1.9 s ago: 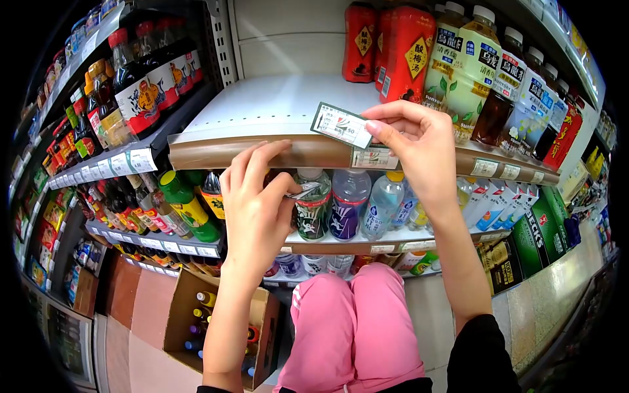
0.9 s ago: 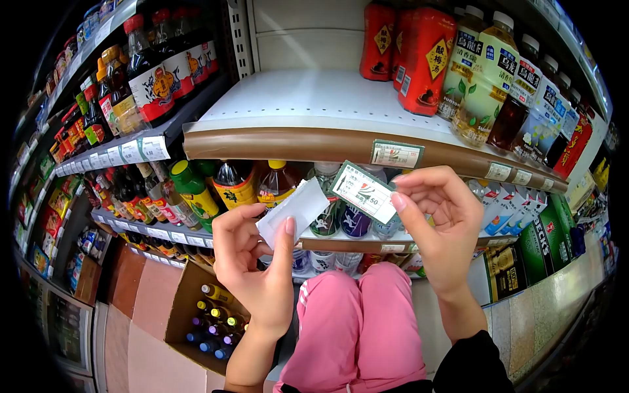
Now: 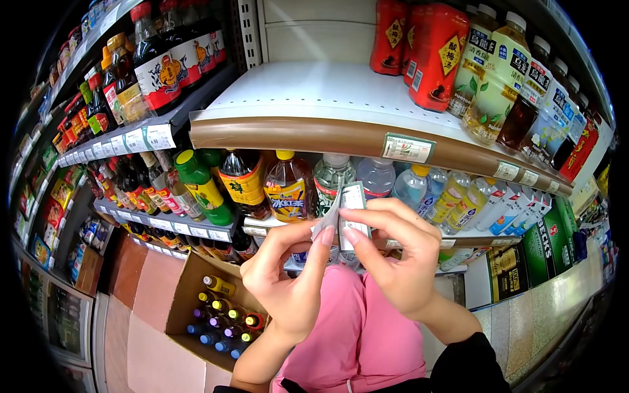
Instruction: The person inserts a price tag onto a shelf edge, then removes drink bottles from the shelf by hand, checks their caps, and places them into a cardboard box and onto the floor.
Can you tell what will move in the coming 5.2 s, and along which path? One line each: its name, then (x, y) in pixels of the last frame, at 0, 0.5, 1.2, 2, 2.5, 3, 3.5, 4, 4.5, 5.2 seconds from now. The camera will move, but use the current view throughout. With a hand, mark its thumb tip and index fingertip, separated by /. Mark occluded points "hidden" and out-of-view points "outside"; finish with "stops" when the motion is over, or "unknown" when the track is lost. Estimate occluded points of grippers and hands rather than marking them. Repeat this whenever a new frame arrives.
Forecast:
green-bordered price tag: (353, 211) (350, 205) (352, 215) (354, 232) (350, 200) (337, 141) (337, 80) (337, 93) (336, 97) (337, 101)
small stack of paper price tags: (328, 216) (332, 213) (336, 226) (331, 221) (334, 204) (330, 141) (333, 80) (334, 93) (336, 97) (337, 101)
left hand: (326, 233)/(315, 222) (339, 248)/(323, 228) (326, 249)/(309, 229) (314, 250)/(296, 238) (340, 248)/(340, 231) (315, 152)/(314, 130) (320, 84)/(313, 86) (316, 94)/(307, 86) (311, 93)/(311, 75) (313, 93)/(318, 85)
right hand: (353, 232)/(349, 210) (345, 244)/(348, 218) (361, 227)/(349, 219) (369, 218)/(352, 216) (356, 225)/(346, 205) (361, 138)/(363, 105) (361, 82)/(365, 71) (361, 99)/(351, 76) (359, 95)/(346, 80) (357, 100)/(345, 83)

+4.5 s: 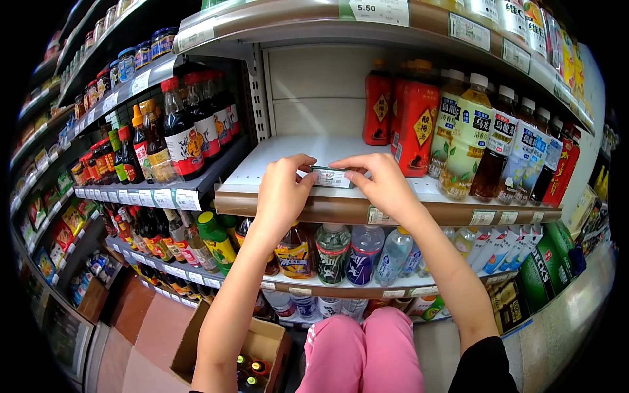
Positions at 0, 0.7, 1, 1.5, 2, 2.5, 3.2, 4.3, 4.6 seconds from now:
green-bordered price tag: (330, 178) (331, 182) (330, 180) (329, 181) (323, 168) (308, 191) (302, 207) stops
small stack of paper price tags: (330, 178) (331, 182) (330, 180) (329, 181) (323, 168) (308, 191) (302, 207) stops
left hand: (311, 175)/(311, 160) (312, 176)/(316, 169) (310, 175)/(312, 166) (309, 175)/(310, 171) (295, 207)/(284, 193) (297, 224)/(287, 204) (297, 223)/(287, 206) (297, 225)/(294, 202) (295, 227)/(297, 202)
right hand: (348, 176)/(337, 163) (346, 180)/(337, 166) (344, 178)/(338, 166) (337, 180)/(339, 170) (335, 171)/(335, 159) (319, 187)/(317, 179) (316, 201)/(312, 196) (327, 217)/(317, 204) (327, 220)/(315, 203)

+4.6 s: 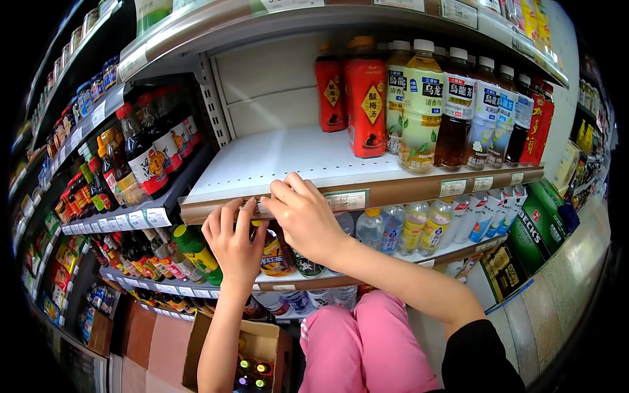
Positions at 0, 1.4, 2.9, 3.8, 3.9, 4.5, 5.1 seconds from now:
red plum drink bottle with yellow cap: (367, 101) (365, 102) (210, 293) (232, 350) (238, 351) (260, 369) (264, 377)
left hand: (257, 226)/(252, 202) (382, 87)/(347, 69) (229, 311)/(158, 282) (232, 358)/(219, 348) (238, 359)/(226, 349) (256, 377)/(243, 364) (261, 380)/(249, 373)
right hand: (283, 215)/(268, 200) (445, 197)/(446, 167) (196, 330)/(168, 303) (227, 354)/(222, 342) (234, 356)/(230, 346) (259, 375)/(251, 366) (264, 379)/(254, 373)

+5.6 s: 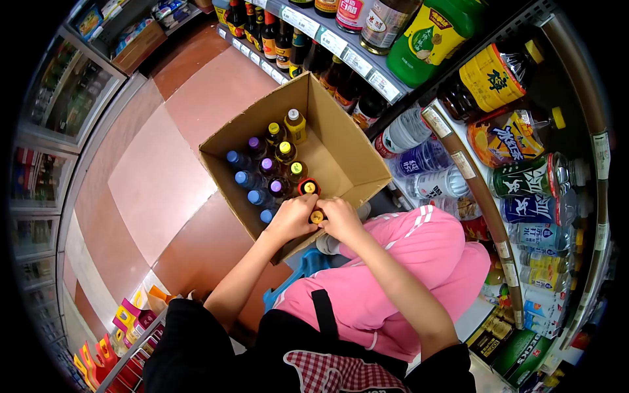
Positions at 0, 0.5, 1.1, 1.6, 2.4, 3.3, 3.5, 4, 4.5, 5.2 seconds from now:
red plum drink bottle with yellow cap: (316, 216) (320, 214) (316, 215) (323, 212) (347, 139) (314, 139) (315, 141) (339, 146) stops
left hand: (316, 223)/(314, 206) (315, 218)/(324, 205) (315, 215)/(316, 212) (319, 213)/(328, 204) (325, 141)/(327, 128) (304, 134)/(309, 130) (303, 136)/(309, 131) (321, 140)/(327, 132) (500, 203)/(523, 206) unknown
right hand: (322, 221)/(321, 210) (337, 192)/(331, 184) (334, 195)/(328, 184) (340, 186)/(335, 177) (363, 160)/(363, 152) (347, 168)/(349, 159) (345, 167)/(348, 159) (357, 168)/(357, 156) (516, 240)/(528, 224) unknown

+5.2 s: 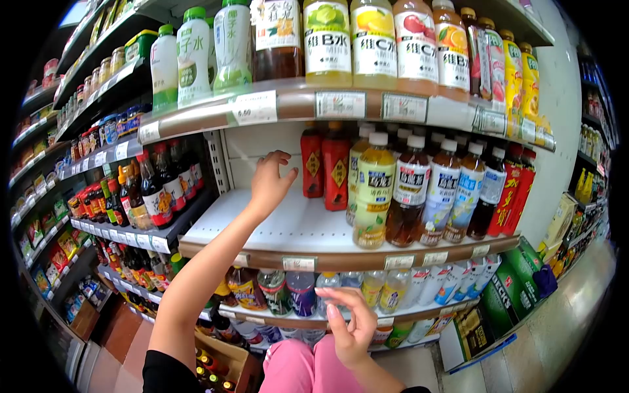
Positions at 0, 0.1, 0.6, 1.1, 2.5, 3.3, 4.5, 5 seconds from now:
red plum drink bottle with yellow cap: (313, 163) (313, 163) (311, 166) (305, 167) (154, 288) (205, 356) (219, 366) (218, 366)
left hand: (294, 171)/(288, 159) (300, 151)/(292, 142) (318, 122)/(309, 105) (307, 139)/(299, 131) (161, 327)/(141, 313) (203, 352)/(195, 346) (217, 364)/(216, 362) (210, 349)/(207, 348)
right hand: (328, 307)/(326, 292) (335, 305)/(333, 289) (336, 307)/(332, 291) (329, 310)/(326, 294) (191, 302)/(177, 282) (219, 347)/(215, 345) unknown

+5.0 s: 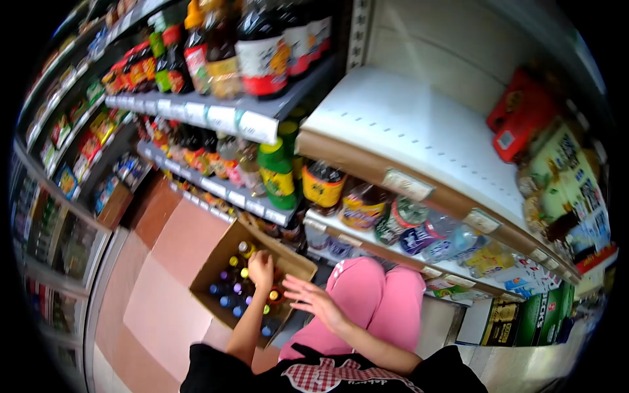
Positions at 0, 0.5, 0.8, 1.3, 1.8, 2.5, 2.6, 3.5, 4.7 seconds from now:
red plum drink bottle with yellow cap: (521, 126) (521, 126) (521, 126) (512, 119) (526, 124) (511, 131) (512, 129) (245, 212) (281, 274)
left hand: (269, 257)/(267, 255) (431, 273)/(447, 259) (556, 150)/(553, 128) (550, 83)/(540, 60) (560, 108)/(550, 86) (548, 154)/(553, 133) (555, 166)/(560, 142) (215, 294)/(173, 278) (276, 275)/(274, 271)
right hand: (304, 287)/(289, 277) (487, 306)/(488, 262) (570, 269)/(582, 234) (572, 243)/(585, 212) (563, 220)/(558, 182) (564, 195)/(539, 153) (566, 197)/(545, 155) (376, 269)/(268, 269) (308, 283)/(294, 283)

